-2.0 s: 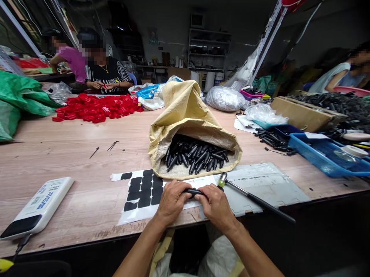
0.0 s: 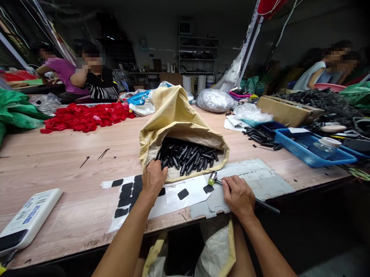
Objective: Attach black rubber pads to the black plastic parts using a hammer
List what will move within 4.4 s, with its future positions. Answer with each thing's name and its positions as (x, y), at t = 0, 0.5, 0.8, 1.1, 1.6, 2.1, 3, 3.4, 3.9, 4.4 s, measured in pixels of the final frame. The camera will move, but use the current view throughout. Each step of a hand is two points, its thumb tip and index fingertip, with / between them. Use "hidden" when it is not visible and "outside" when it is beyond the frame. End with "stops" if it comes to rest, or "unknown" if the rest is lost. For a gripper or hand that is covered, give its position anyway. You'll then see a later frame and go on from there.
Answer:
small hammer with yellow-tipped head and black handle: (241, 192) (240, 194) (228, 199) (214, 199) (216, 196) (237, 193) stops
black cylindrical plastic part: (164, 164) (184, 193) (182, 193) (181, 194) (182, 194) (182, 193) (185, 196) (185, 197) (183, 200) (201, 259)
left hand: (165, 166)/(162, 164) (184, 195)/(186, 192) (182, 196)/(185, 192) (182, 198)/(183, 193) (182, 198)/(183, 194) (183, 193)/(184, 195) (182, 192)/(179, 203) (181, 191)/(178, 204) (183, 193)/(180, 207) (201, 261)/(200, 263)
right hand: (225, 181)/(223, 181) (224, 184)/(223, 182) (215, 191)/(212, 181) (204, 195)/(192, 184) (207, 195)/(195, 184) (225, 187)/(214, 179) (188, 197)/(188, 199) (187, 205)/(187, 197) (197, 195)/(197, 187) (221, 183)/(220, 181)

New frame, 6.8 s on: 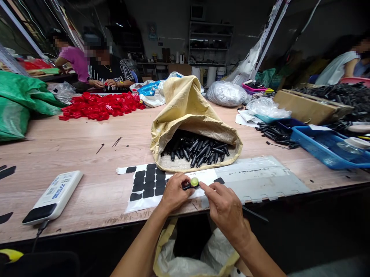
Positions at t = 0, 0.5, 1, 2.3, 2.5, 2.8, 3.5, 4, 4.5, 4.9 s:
small hammer with yellow-tipped head and black handle: (225, 199) (229, 198) (247, 188) stops
black cylindrical plastic part: hidden hidden hidden hidden hidden hidden hidden (174, 151) (190, 169) (190, 181)
left hand: (192, 189)/(191, 186) (191, 188)/(192, 185) (193, 186)/(193, 184) (191, 189)/(194, 187) (192, 190)/(194, 186) (189, 190)/(191, 186) (190, 253)/(196, 245) (176, 152)/(170, 157) (189, 178)/(186, 181) (192, 185)/(194, 180)
right hand: (213, 193)/(200, 182) (216, 190)/(205, 180) (225, 180)/(221, 171) (198, 196)/(204, 192) (201, 196)/(204, 190) (228, 177)/(228, 174) stops

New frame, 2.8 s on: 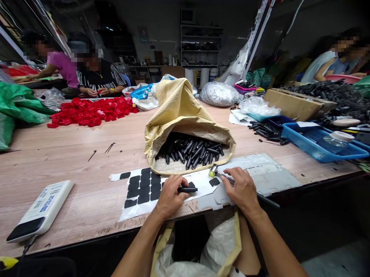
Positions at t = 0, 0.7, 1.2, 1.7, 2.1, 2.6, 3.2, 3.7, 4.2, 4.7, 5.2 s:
small hammer with yellow-tipped head and black handle: (240, 186) (241, 186) (243, 186) (242, 186) (242, 186) (233, 189) (220, 197) (233, 191) (244, 186) stops
black cylindrical plastic part: hidden hidden (169, 154) (185, 171) (186, 184) (186, 187) (186, 187) (187, 185) (187, 183) (192, 198) (204, 232)
left hand: (185, 192)/(187, 188) (188, 257)/(195, 248) (171, 155)/(165, 160) (184, 180)/(181, 183) (188, 187)/(190, 182) (186, 191)/(190, 186) (187, 190)/(187, 175) (189, 189)/(190, 181) (186, 181)/(191, 182) (193, 197)/(197, 197) (207, 238)/(210, 233)
right hand: (223, 177)/(223, 173) (224, 177)/(224, 176) (224, 177)/(224, 176) (224, 177)/(223, 175) (224, 177)/(223, 176) (219, 179)/(218, 177) (209, 193)/(195, 181) (221, 185)/(210, 173) (230, 179)/(222, 171) (224, 177)/(221, 169) (224, 177)/(220, 169)

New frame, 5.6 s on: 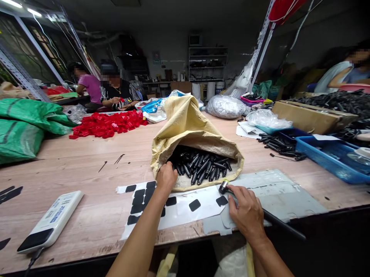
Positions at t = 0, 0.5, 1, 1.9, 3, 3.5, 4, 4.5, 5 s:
small hammer with yellow-tipped head and black handle: (257, 209) (257, 209) (257, 208) (226, 223) (260, 218) stops
black cylindrical plastic part: hidden (181, 190) (193, 201) (192, 205) (192, 201) (196, 203) (194, 204) stops
left hand: (174, 169)/(173, 166) (177, 185)/(183, 184) (193, 206)/(192, 202) (193, 208)/(193, 205) (193, 205)/(194, 200) (192, 206)/(195, 203) (189, 206)/(194, 202) (192, 206)/(195, 203) (192, 210)/(194, 203)
right hand: (232, 195)/(228, 186) (233, 196)/(229, 186) (234, 196)/(229, 186) (214, 208)/(206, 194) (244, 198)/(235, 188) (198, 206)/(203, 209) (197, 208)/(202, 211) (198, 213)/(200, 209) (197, 214)/(197, 207)

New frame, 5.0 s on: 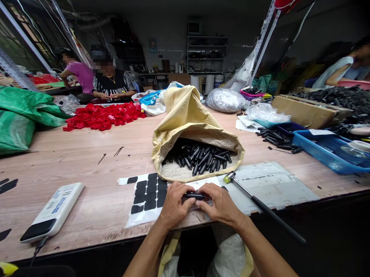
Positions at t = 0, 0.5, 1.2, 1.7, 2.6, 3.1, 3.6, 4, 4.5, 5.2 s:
black cylindrical plastic part: (194, 195) (196, 195) (196, 198) (201, 209) hidden hidden hidden hidden hidden hidden
left hand: (194, 199)/(196, 193) (194, 197)/(196, 194) (194, 192)/(188, 204) (199, 208)/(199, 208) (173, 154)/(171, 152) (174, 158)/(172, 158) (183, 160)/(176, 161) (177, 165)/(175, 162) (175, 165)/(175, 166) (197, 200)/(196, 193)
right hand: (198, 202)/(198, 197) (199, 200)/(201, 199) (202, 201)/(203, 195) (236, 178)/(239, 184) stops

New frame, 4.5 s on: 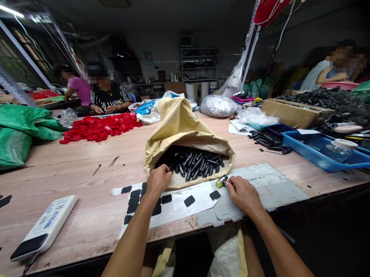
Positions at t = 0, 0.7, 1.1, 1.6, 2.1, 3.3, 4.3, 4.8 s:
small hammer with yellow-tipped head and black handle: (251, 205) (251, 206) (249, 205) (225, 214) (221, 221) (259, 206) stops
left hand: (169, 173)/(169, 173) (190, 207)/(189, 199) (190, 204)/(191, 200) (191, 204)/(192, 200) (190, 204)/(190, 201) (192, 203)/(194, 202) (191, 207)/(195, 204) (193, 210)/(195, 207)
right hand: (228, 183)/(231, 186) (229, 183)/(231, 186) (235, 192)/(241, 197) (218, 207)/(211, 193) (214, 213)/(199, 198) (197, 205)/(192, 198) (197, 209)/(195, 205) (198, 211)/(200, 209)

